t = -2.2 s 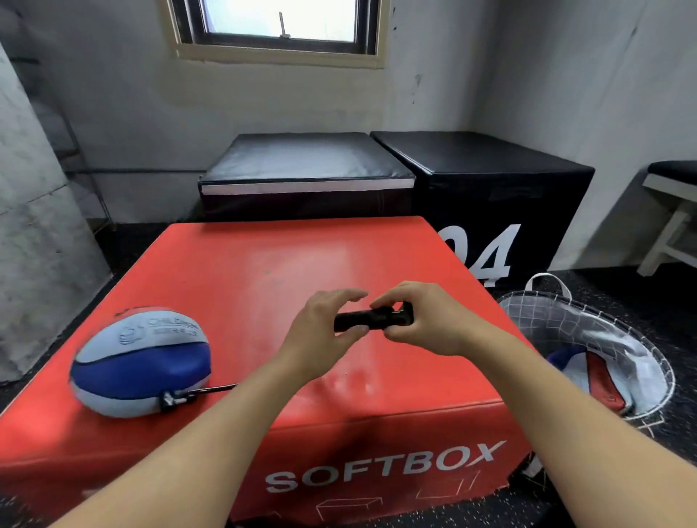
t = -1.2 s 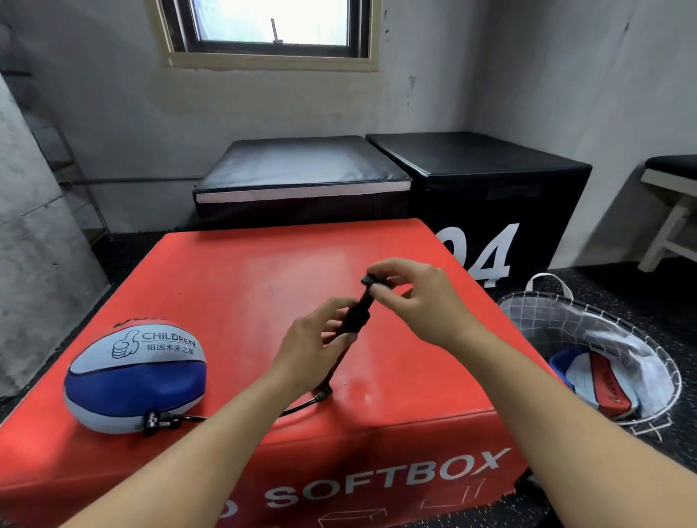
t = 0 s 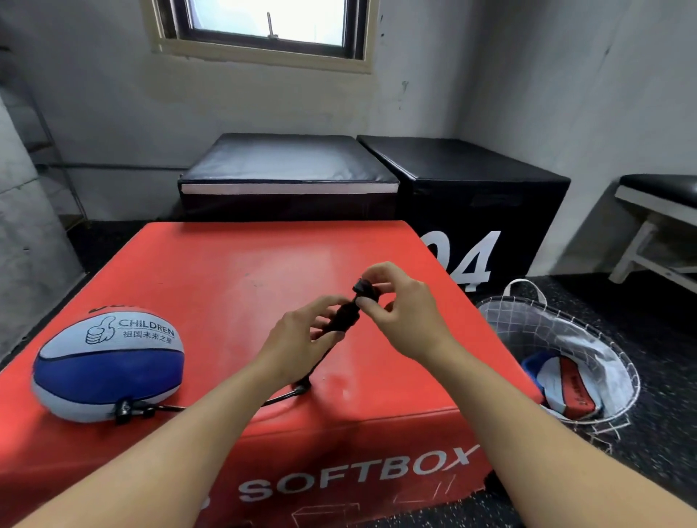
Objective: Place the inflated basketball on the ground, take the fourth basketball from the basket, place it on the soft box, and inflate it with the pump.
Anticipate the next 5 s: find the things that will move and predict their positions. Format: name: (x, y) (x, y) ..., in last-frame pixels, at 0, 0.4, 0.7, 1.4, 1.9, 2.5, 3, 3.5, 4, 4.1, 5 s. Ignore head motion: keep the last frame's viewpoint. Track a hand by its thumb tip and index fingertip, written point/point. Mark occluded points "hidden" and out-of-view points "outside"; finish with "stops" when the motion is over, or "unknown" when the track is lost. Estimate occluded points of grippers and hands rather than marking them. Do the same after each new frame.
black hand pump with hose: (337, 329) (344, 316) (333, 314) (333, 329) (336, 312) (316, 327) (331, 325) (341, 315) (321, 325) (316, 331) (347, 315)
left hand: (337, 334)/(351, 302) (336, 333)/(350, 303) (329, 331)/(340, 300) (334, 332)/(347, 301) (328, 331)/(341, 300) (319, 325)/(328, 293) (331, 335)/(343, 303) (334, 334)/(348, 303) (324, 327)/(333, 295) (322, 327)/(330, 295) (341, 336)/(356, 304)
right hand: (362, 299)/(364, 284) (400, 244)/(407, 220) (371, 265)/(372, 233) (356, 295)/(358, 277) (384, 240)/(387, 213) (340, 296)/(332, 262) (360, 300)/(355, 273) (396, 253)/(398, 223) (346, 293)/(339, 265) (337, 305)/(332, 278) (403, 250)/(408, 228)

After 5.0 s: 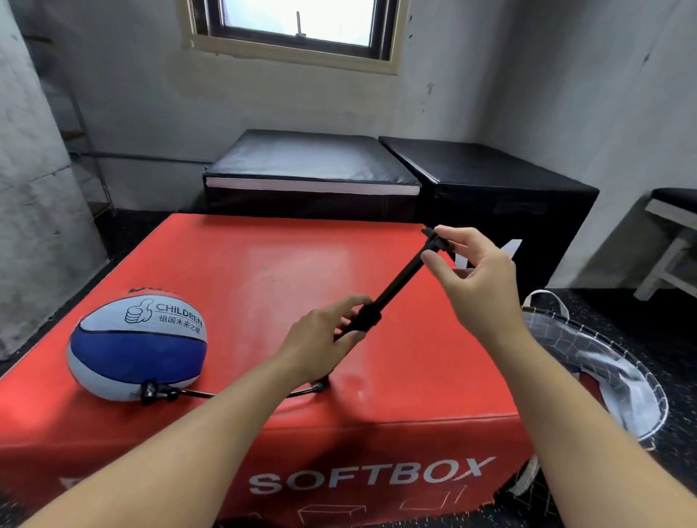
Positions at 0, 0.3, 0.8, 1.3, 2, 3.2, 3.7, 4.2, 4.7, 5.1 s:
black hand pump with hose: (368, 316) (354, 315) (335, 332) (376, 323) (347, 321) (366, 316) (347, 330) (366, 324) (367, 319) (353, 329)
left hand: (360, 336)/(376, 305) (348, 330)/(362, 298) (341, 326)/(353, 293) (365, 340)/(383, 310) (343, 329)/(357, 297) (358, 337)/(375, 304) (354, 335)/(365, 296) (357, 341)/(376, 307) (357, 340)/(375, 305) (355, 337)/(370, 298)
right hand: (430, 253)/(436, 231) (388, 273)/(389, 246) (354, 311)/(355, 286) (445, 263)/(447, 245) (376, 284)/(368, 262) (416, 255)/(417, 236) (367, 301)/(364, 282) (401, 285)/(399, 266) (418, 259)/(417, 242) (374, 294)/(375, 279)

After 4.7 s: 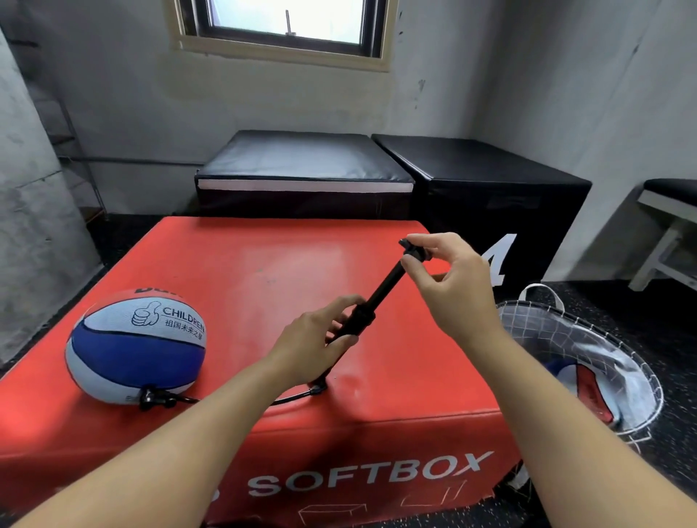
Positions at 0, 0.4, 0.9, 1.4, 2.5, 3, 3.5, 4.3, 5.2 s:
black hand pump with hose: (360, 318) (348, 328) (356, 331) (359, 315) (365, 322) (354, 318) (344, 331) (352, 316) (363, 323)
right hand: (410, 257)/(408, 239) (367, 292)/(368, 277) (384, 300)/(383, 282) (415, 249)/(418, 228) (410, 273)/(416, 254) (397, 262)/(399, 245) (367, 305)/(367, 291) (403, 250)/(400, 236) (411, 267)/(420, 255)

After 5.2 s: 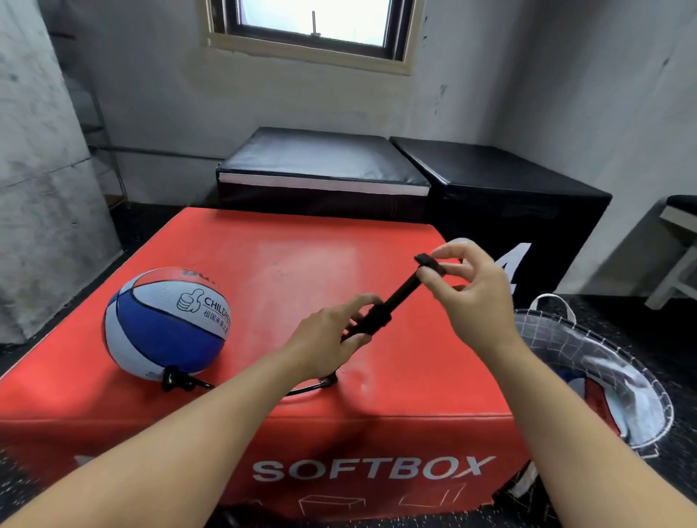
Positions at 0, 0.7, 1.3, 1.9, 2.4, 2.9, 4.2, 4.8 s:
black hand pump with hose: (375, 319) (351, 320) (361, 322) (364, 312) (349, 326) (373, 316) (376, 317) (359, 320)
left hand: (366, 338)/(384, 304) (353, 329)/(366, 292) (360, 333)/(376, 296) (357, 333)/(373, 296) (356, 329)/(370, 292) (361, 338)/(379, 303) (365, 339)/(383, 304) (368, 339)/(376, 292)
right hand: (425, 267)/(435, 256) (372, 280)/(379, 270) (387, 288)/(393, 271) (410, 251)/(415, 234) (370, 298)/(370, 286) (429, 254)/(441, 237) (440, 251)/(450, 231) (386, 276)/(389, 266)

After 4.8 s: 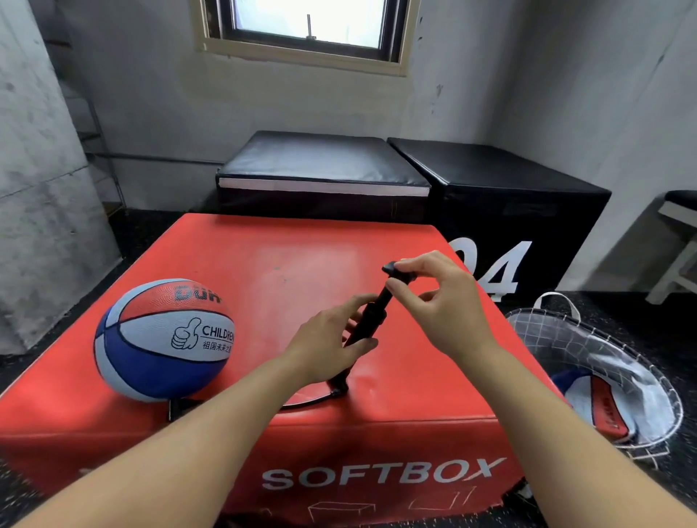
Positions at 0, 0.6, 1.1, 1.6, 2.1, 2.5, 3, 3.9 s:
red, white and blue basketball: (164, 340) (164, 340) (164, 340) (164, 340) (164, 340) (164, 340) (164, 340) (46, 426)
left hand: (376, 343)/(383, 296) (371, 333)/(391, 296) (366, 338)/(382, 298) (370, 333)/(378, 295) (369, 338)/(385, 303) (371, 335)/(379, 293) (363, 332)/(368, 290) (209, 337)/(190, 297)
right hand: (394, 280)/(396, 270) (410, 285)/(409, 268) (421, 252)/(418, 236) (374, 305)/(372, 290) (432, 246)/(430, 228) (395, 257)/(389, 244) (403, 297)/(401, 287) (221, 378)/(227, 330)

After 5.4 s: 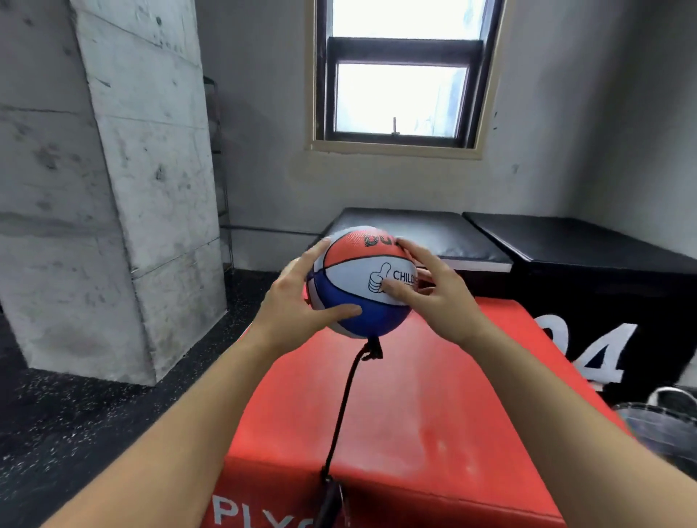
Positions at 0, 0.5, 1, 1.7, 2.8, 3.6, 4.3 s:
red, white and blue basketball: (363, 282) (413, 243) (367, 360) (353, 355) (344, 356) (366, 358) (371, 369)
black hand pump with hose: (330, 504) (397, 427) (361, 511) (366, 525) (467, 424) (452, 421) (456, 434)
left hand: (359, 310)/(333, 234) (411, 283)/(372, 217) (365, 381)/(338, 323) (362, 385)/(350, 322) (355, 383)/(336, 326) (370, 378)/(351, 325) (368, 384)/(351, 320)
right hand: (385, 281)/(395, 238) (427, 226)/(430, 203) (374, 363)/(380, 330) (374, 380)/(379, 371) (491, 226)/(492, 221) (456, 383)/(449, 354) (391, 393)/(405, 329)

